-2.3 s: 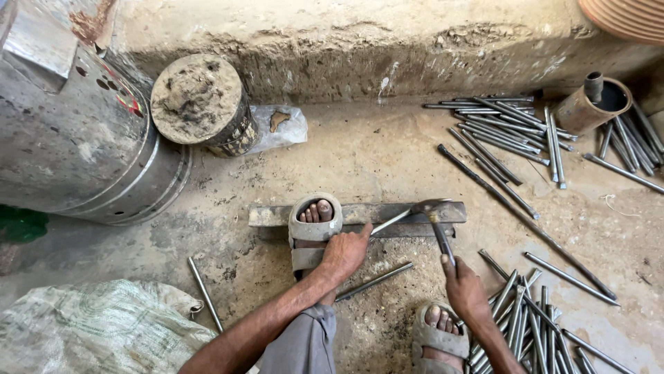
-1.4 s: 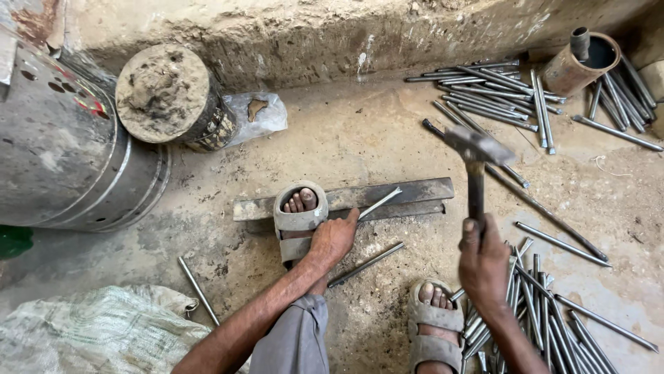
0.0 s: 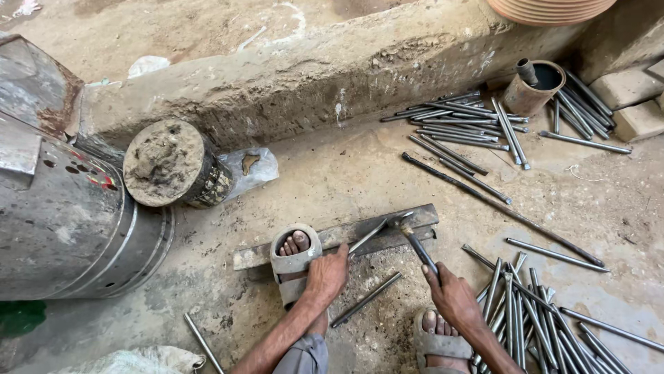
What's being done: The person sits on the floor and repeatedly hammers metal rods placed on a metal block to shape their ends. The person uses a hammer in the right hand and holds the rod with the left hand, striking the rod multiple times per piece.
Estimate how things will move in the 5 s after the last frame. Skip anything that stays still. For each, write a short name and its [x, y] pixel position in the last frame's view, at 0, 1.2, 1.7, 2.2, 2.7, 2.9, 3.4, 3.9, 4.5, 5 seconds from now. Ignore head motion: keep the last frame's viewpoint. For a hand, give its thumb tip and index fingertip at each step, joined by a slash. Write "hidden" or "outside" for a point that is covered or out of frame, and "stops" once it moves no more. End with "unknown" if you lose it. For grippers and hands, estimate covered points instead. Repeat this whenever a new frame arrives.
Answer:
short steel rod: [364, 239] [366, 240] [360, 244] [362, 239] [370, 239] [370, 239] [371, 239] [371, 240] [372, 252] [364, 252]
left hand: [341, 259]/[341, 252] [345, 261]/[346, 254] [343, 259]/[339, 260] [352, 252]/[348, 236] [355, 259]/[348, 251] stops
right hand: [428, 270]/[434, 273] [430, 262]/[440, 269] [426, 275]/[432, 269] [423, 270]/[431, 276] [426, 268]/[434, 268] [425, 269]/[431, 271] [436, 264]/[432, 283] stops

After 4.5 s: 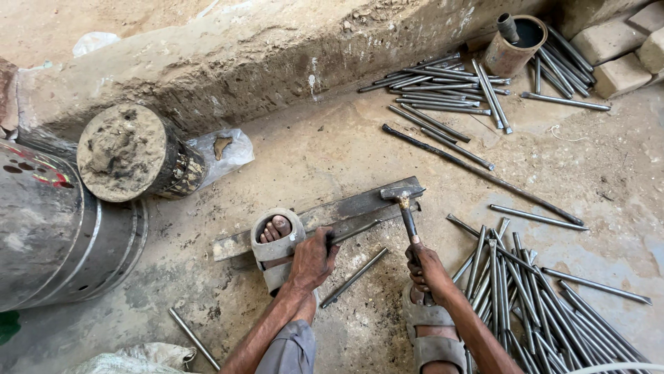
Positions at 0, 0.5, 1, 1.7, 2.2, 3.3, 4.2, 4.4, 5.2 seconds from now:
hammer with dark handle: [410, 225] [409, 225] [412, 225] [407, 226] [414, 212] [407, 205] [410, 223] stops
short steel rod: [353, 233] [344, 233] [358, 222] [350, 220] stops
right hand: [417, 243]/[412, 261] [419, 244]/[413, 262] [419, 249]/[411, 262] [414, 247]/[422, 246] [423, 237]/[428, 243] [415, 225]/[425, 228] [417, 244]/[424, 244] [415, 244]/[414, 258] [421, 247]/[414, 263]

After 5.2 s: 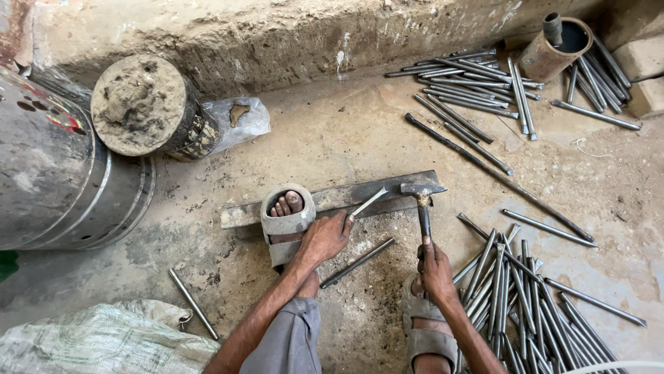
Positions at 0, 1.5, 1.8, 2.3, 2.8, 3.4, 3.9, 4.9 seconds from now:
hammer with dark handle: [424, 220] [424, 226] [429, 226] [438, 212] [436, 217] [420, 216] [409, 221] [429, 228]
right hand: [428, 243]/[419, 257] [427, 252]/[434, 256] [433, 253]/[438, 254] [439, 245]/[442, 246] [438, 247]/[443, 244] [425, 242]/[431, 245] [418, 248]/[424, 249] [436, 258]/[437, 262]

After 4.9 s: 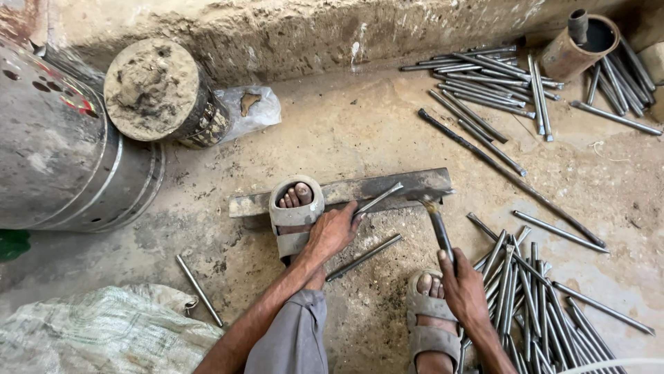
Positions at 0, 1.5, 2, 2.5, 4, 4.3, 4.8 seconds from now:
hammer with dark handle: [438, 225] hidden hidden [492, 261] [471, 273] [463, 276] [446, 228]
short steel rod: [199, 291] [196, 292] [198, 276] [262, 212] [375, 220] [368, 210] [368, 207]
left hand: [355, 220]/[353, 208] [209, 243]/[184, 244] [197, 264]/[182, 264] [249, 203]/[254, 200] [358, 235]/[361, 230] [353, 229]/[350, 218] [351, 227]/[355, 233]

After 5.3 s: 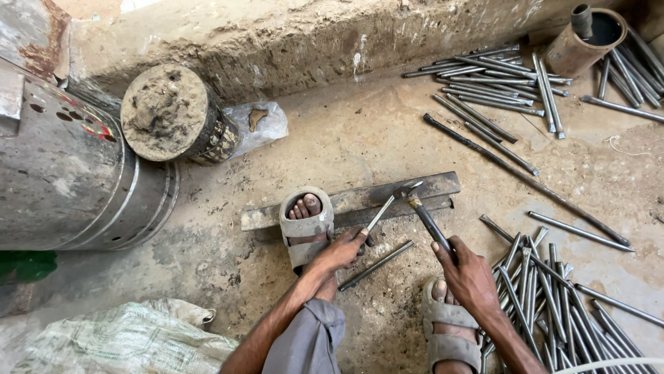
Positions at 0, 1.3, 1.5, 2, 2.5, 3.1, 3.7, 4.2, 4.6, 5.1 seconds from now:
hammer with dark handle: [428, 222] [452, 189] [449, 203] [453, 199] [442, 218] [439, 223] [439, 223] [428, 216] [455, 197] [451, 191]
short steel rod: [376, 219] [380, 211] [380, 211] [379, 212] [375, 212] [378, 214] [373, 204] stops
left hand: [364, 235]/[364, 231] [366, 233]/[367, 235] [365, 231]/[365, 228] [365, 232]/[368, 233] [361, 229]/[364, 235] [356, 240]/[356, 218] [352, 222]/[350, 215] [355, 223]/[353, 216] stops
right hand: [438, 249]/[446, 249] [457, 228]/[460, 232] [443, 230]/[446, 234] [447, 229]/[451, 231] [444, 242]/[448, 245] [444, 249]/[452, 247] [444, 248]/[449, 249] [437, 240]/[441, 241] [464, 236]/[459, 240] [461, 231]/[459, 237]

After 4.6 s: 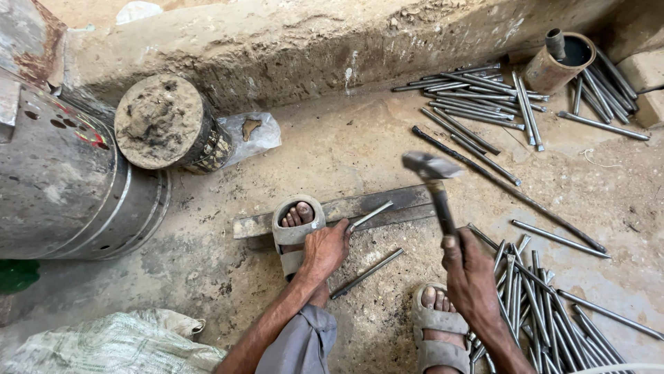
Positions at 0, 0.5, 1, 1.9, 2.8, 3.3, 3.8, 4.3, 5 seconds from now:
hammer with dark handle: [442, 206] [438, 200] [431, 226] [460, 221] [418, 221] [412, 221] [413, 226] [408, 223] [403, 202]
right hand: [451, 244]/[447, 248] [448, 239]/[446, 245] [442, 250]/[441, 256] [452, 254]/[445, 255] [426, 244]/[430, 248] [423, 239]/[425, 242] [428, 246]/[432, 237] [424, 237]/[426, 241] [418, 225]/[423, 223]

